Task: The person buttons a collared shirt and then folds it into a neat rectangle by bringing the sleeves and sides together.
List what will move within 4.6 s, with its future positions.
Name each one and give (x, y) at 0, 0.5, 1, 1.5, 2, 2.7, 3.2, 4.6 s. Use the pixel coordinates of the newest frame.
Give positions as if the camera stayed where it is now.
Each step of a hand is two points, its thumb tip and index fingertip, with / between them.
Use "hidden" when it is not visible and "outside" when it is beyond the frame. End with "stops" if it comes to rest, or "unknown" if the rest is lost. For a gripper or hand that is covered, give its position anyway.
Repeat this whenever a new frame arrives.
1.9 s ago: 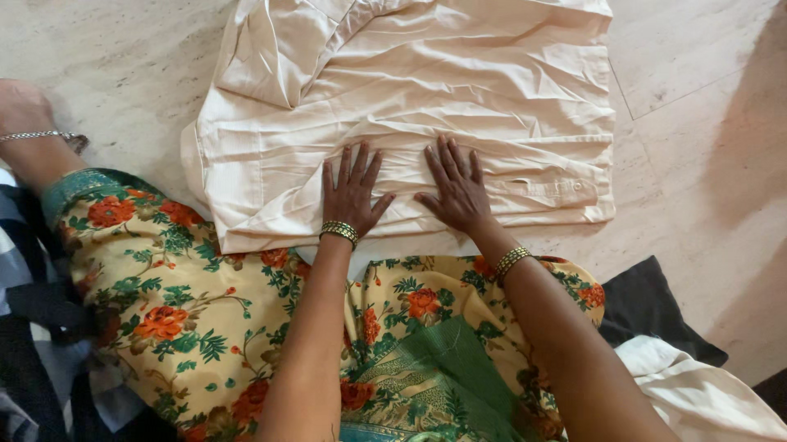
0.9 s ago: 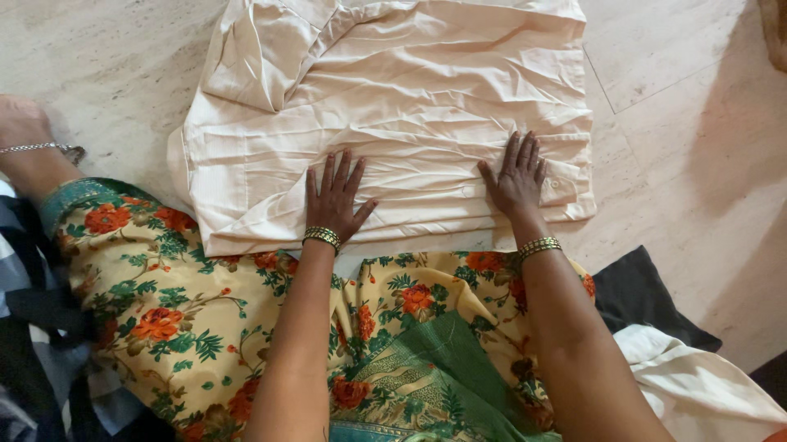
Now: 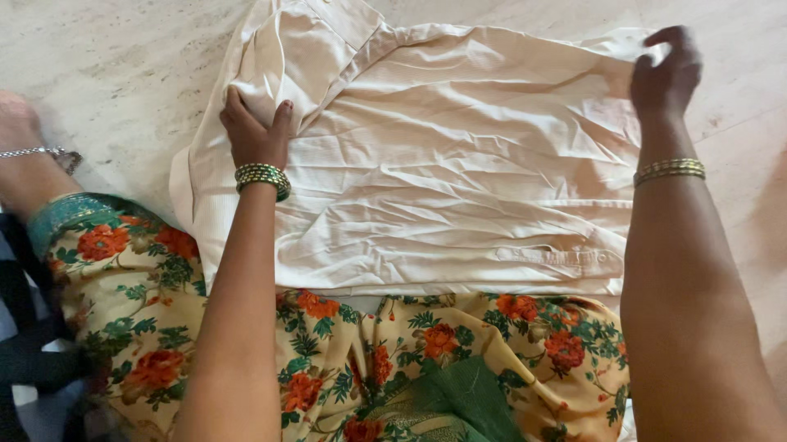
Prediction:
cream collared shirt: (418, 166) (430, 160) (428, 208) (426, 247) (420, 239) (411, 262) (410, 250) (415, 226)
left hand: (293, 107)/(227, 77) (206, 35)/(205, 42) (134, 283)/(133, 279) (152, 343)/(147, 338) (224, 350)/(221, 344) (344, 410)/(340, 402) (347, 346)/(338, 310) (266, 201)/(270, 197)
right hand: (646, 66)/(649, 55) (683, 50)/(697, 39) (708, 164)/(706, 154) (647, 258)/(650, 249) (641, 248)/(643, 246) (447, 285)/(438, 267) (398, 285)/(394, 272) (523, 225)/(540, 208)

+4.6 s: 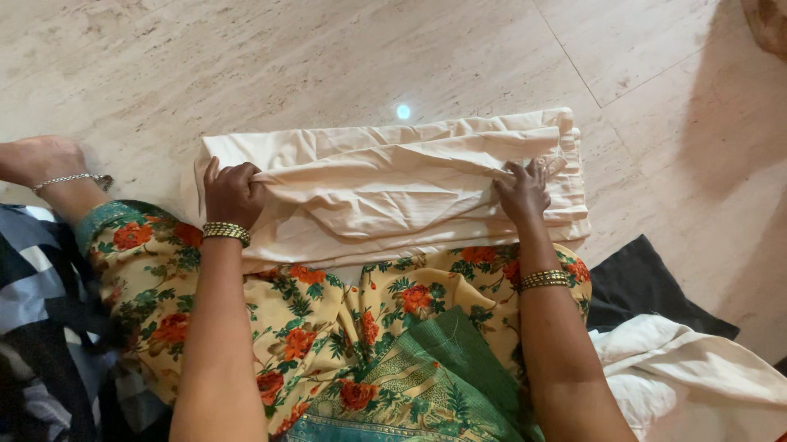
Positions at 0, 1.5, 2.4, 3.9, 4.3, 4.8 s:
cream collared shirt: (391, 193) (384, 194) (382, 196) (373, 178) (360, 183) (353, 172)
left hand: (254, 182)/(258, 179) (368, 202)/(341, 161) (371, 188)/(347, 158) (395, 216)/(380, 194) (368, 189)/(389, 178) (374, 181)/(360, 161)
right hand: (493, 182)/(507, 165) (418, 185)/(427, 147) (552, 156)/(587, 158) (502, 170)/(515, 162) (493, 183)/(490, 164) (435, 196)/(457, 178)

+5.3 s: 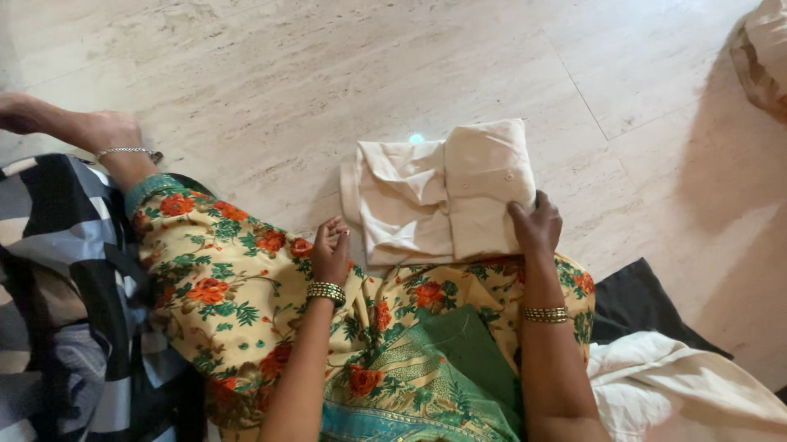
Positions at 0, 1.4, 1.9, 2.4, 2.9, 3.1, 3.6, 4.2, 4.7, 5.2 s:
cream collared shirt: (440, 196) (431, 155) stops
left hand: (347, 227)/(341, 216) (386, 239)/(380, 237) (391, 285)/(384, 284) (379, 367)/(379, 360) (382, 424)/(375, 416) outside outside/(415, 431) outside/(407, 441) outside/(398, 430) (444, 437)/(445, 421)
right hand: (502, 202)/(520, 189) (423, 297)/(429, 287) (432, 311)/(436, 302) (437, 398)/(445, 390) (415, 416)/(426, 398) (402, 335)/(410, 315) (367, 273)/(372, 245) (381, 310)/(348, 284) (397, 263)/(387, 240) (382, 289)/(395, 254)

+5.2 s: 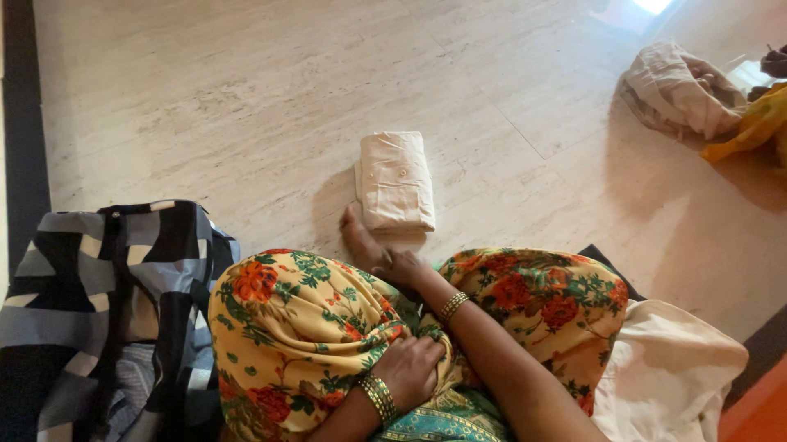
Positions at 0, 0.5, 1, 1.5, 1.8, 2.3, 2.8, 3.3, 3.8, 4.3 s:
cream collared shirt: (395, 182) (395, 182) (398, 179) (395, 207) (395, 202) (393, 202) (397, 230) (400, 246) (394, 232) (394, 234)
left hand: (437, 370)/(437, 360) (402, 271)/(392, 270) (395, 222)/(389, 211) (394, 185)/(393, 169) (392, 176)/(389, 160) (392, 177)/(388, 162) (392, 207)/(388, 190) (397, 221)/(392, 202) (398, 219)/(387, 200) (399, 210)/(390, 192)
right hand: (374, 282)/(383, 257) (385, 307)/(399, 299) (416, 207)/(416, 198) (394, 176)/(401, 159) (390, 170)/(402, 153) (389, 168)/(401, 152) (389, 200)/(403, 179) (396, 219)/(407, 196) (396, 208)/(411, 187) (403, 201)/(409, 187)

